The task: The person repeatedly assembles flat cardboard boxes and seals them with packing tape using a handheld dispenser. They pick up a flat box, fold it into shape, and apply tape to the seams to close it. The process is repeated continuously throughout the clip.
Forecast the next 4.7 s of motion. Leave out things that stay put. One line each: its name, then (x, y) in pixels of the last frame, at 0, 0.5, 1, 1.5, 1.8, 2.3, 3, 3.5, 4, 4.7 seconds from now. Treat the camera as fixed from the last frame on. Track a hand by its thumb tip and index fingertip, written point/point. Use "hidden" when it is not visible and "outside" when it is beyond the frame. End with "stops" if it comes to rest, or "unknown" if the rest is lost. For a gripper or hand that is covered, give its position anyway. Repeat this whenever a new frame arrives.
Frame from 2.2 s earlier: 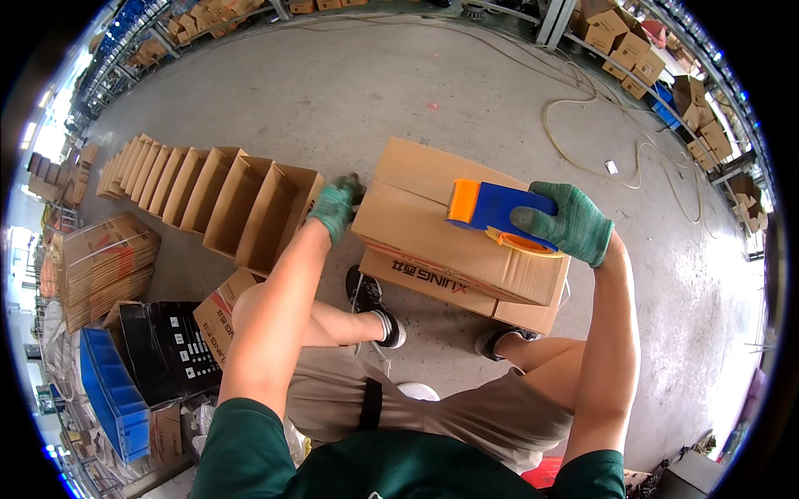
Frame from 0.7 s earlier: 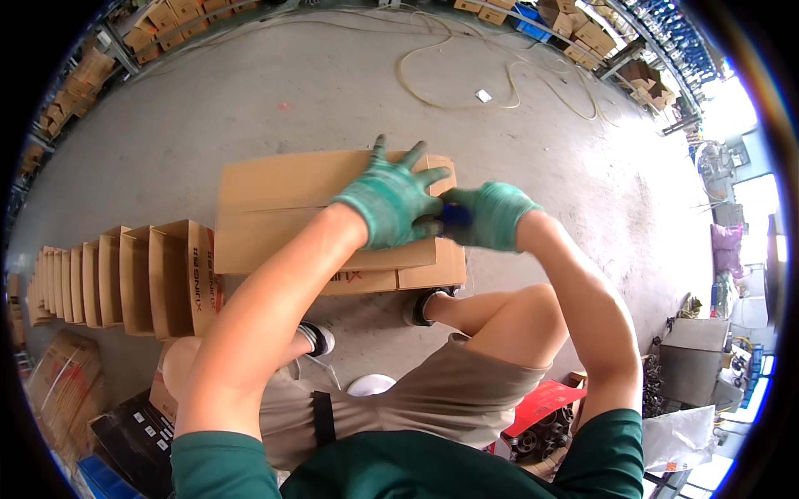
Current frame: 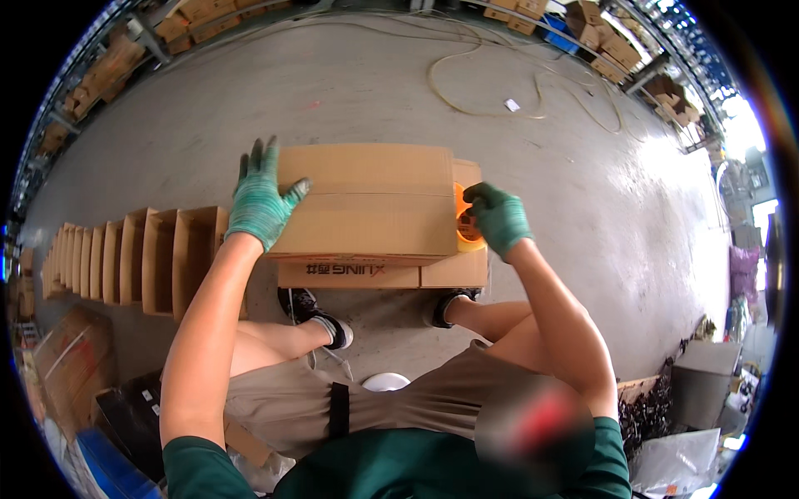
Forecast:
blue and orange tape dispenser: (467, 220) (452, 240) (452, 240) (452, 240) (452, 240) (452, 240) (442, 236) (456, 210) (468, 214) (464, 228)
brown XIJING cardboard box: (363, 201) (268, 149) (197, 214) (225, 265) (230, 269) (222, 264) (179, 251) (167, 248) stops
brown XIJING cardboard box: (381, 271) (381, 271) (381, 271) (381, 271) (381, 271) (381, 271) (381, 271) (381, 271) (376, 220) (318, 168)
left hand: (310, 178)/(280, 134) (130, 152)/(189, 153) (163, 296)/(182, 301) (234, 312)/(251, 316) (242, 320)/(243, 327) (269, 264)/(290, 272) (216, 251)/(217, 255) (237, 237)/(242, 236) (287, 216)/(290, 218) (204, 208)/(200, 182)
right hand: (471, 197)/(464, 196) (465, 194)/(451, 138) (354, 166)/(334, 116) (387, 201)/(365, 169) (389, 216)/(368, 198) (398, 221)/(382, 206) (419, 211)/(402, 199) (450, 230)/(449, 194) (455, 236)/(450, 227) (449, 213)/(457, 196)

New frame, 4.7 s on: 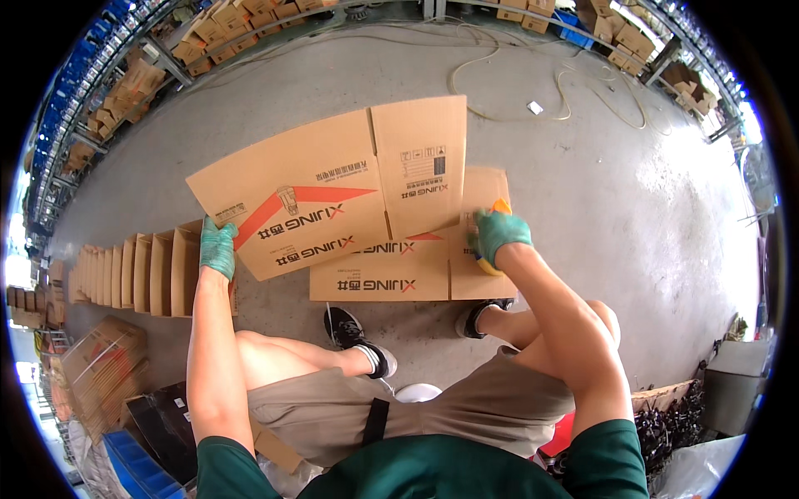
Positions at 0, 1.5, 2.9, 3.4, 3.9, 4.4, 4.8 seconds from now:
blue and orange tape dispenser: (492, 237) (500, 242) (502, 210) (436, 160) (441, 184) (433, 185) (414, 190)
brown XIJING cardboard box: (340, 187) (384, 197) (382, 211) (380, 215) (379, 218) (361, 219) (361, 219)
left hand: (233, 228)/(228, 202) (309, 198)/(281, 171) (291, 198)/(290, 174) (292, 202)/(291, 178) (299, 186)/(296, 165) (368, 186)/(383, 194) (249, 210)/(264, 209)
right hand: (476, 223)/(484, 206) (487, 137)/(492, 130) (484, 222)/(491, 207) (454, 132)/(444, 133) (450, 160)/(456, 174) (443, 168)/(451, 178) (417, 178)/(438, 181)

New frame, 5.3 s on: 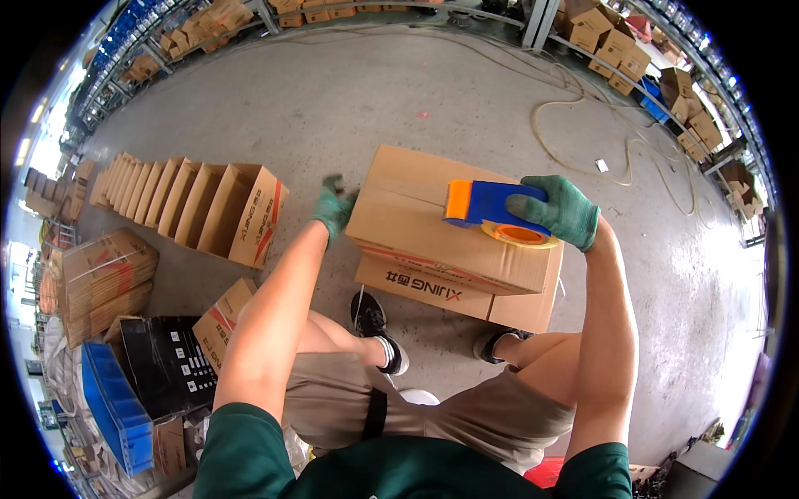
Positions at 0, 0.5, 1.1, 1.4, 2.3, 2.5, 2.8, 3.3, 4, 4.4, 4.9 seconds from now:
blue and orange tape dispenser: (502, 212) (601, 240) (566, 252) (562, 266) (532, 249) (534, 277) (534, 277) (534, 277) (534, 277) (530, 264) (537, 260)
brown XIJING cardboard box: (439, 221) (453, 222) (481, 221) (452, 218) (490, 224) (486, 225) (458, 219) (331, 194) (265, 222) (282, 220) (346, 245)
brown XIJING cardboard box: (452, 293) (452, 293) (452, 293) (452, 293) (452, 293) (452, 293) (452, 293) (452, 293) (452, 293) (452, 293) (464, 250)
left hand: (339, 176)/(345, 180) (382, 171)/(387, 155) (440, 209)/(453, 178) (544, 263)/(554, 248) (458, 198)/(461, 157) (400, 181)/(364, 145) (315, 124)/(337, 141) (241, 206)/(258, 211) (282, 281)/(274, 264) (272, 242)/(273, 242) (374, 234)/(365, 228)
right hand: (505, 202)/(518, 207) (612, 236)/(612, 233) (569, 258)/(566, 239) (561, 286)/(559, 251) (522, 253)/(527, 255) (543, 235)/(536, 240) (529, 258)/(533, 221) (495, 218)/(484, 159) (494, 276)/(482, 262) (530, 275)/(535, 246) (514, 268)/(519, 275)

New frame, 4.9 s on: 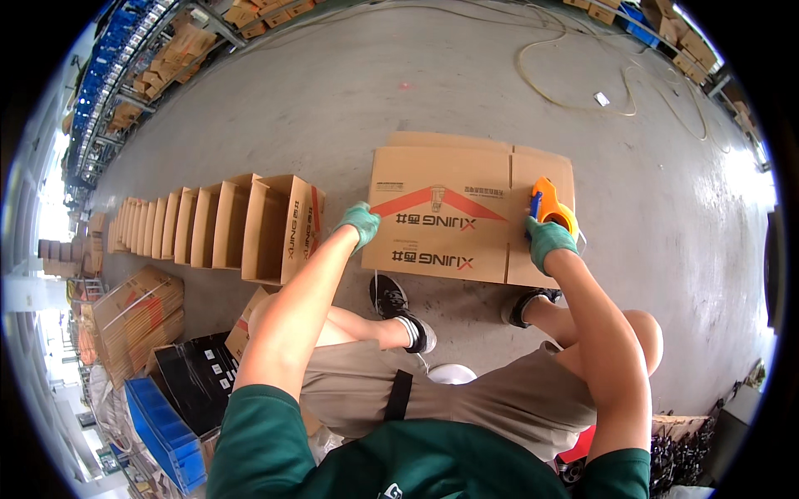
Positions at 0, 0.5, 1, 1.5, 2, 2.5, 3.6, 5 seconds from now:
blue and orange tape dispenser: (551, 211) (548, 211) (553, 211) (547, 232) (550, 256) (550, 256) (550, 256) (479, 161)
brown XIJING cardboard box: (464, 215) (485, 217) (493, 219) (428, 172) (401, 183) (427, 159) (444, 188) (417, 192)
left hand: (376, 216)/(367, 211) (367, 201)/(363, 184) (373, 181)/(374, 180) (288, 194)/(288, 170) (295, 200)/(294, 178) (346, 217)/(338, 186) (343, 156)/(348, 139) (349, 164)/(350, 146)
right hand: (528, 224)/(535, 230) (523, 214)/(533, 218) (530, 216)/(543, 218) (521, 224)/(529, 209) (525, 169)/(503, 130) (507, 183)/(480, 168) (520, 176)/(517, 157) (499, 136)/(492, 129)

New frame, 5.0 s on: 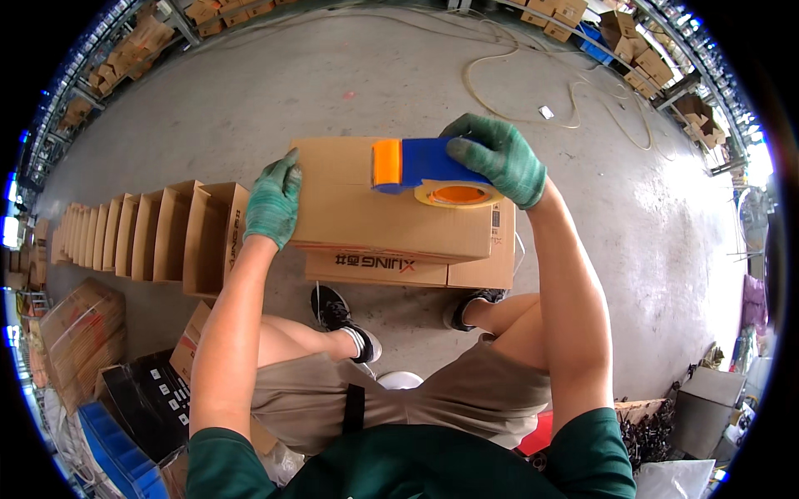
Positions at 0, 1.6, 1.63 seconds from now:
blue and orange tape dispenser: (434, 172) (411, 179) (413, 178)
left hand: (295, 172)/(296, 154) (282, 193)/(288, 193) (283, 191)/(288, 190)
right hand: (450, 148)/(442, 141) (432, 175)/(443, 167) (433, 175)/(444, 168)

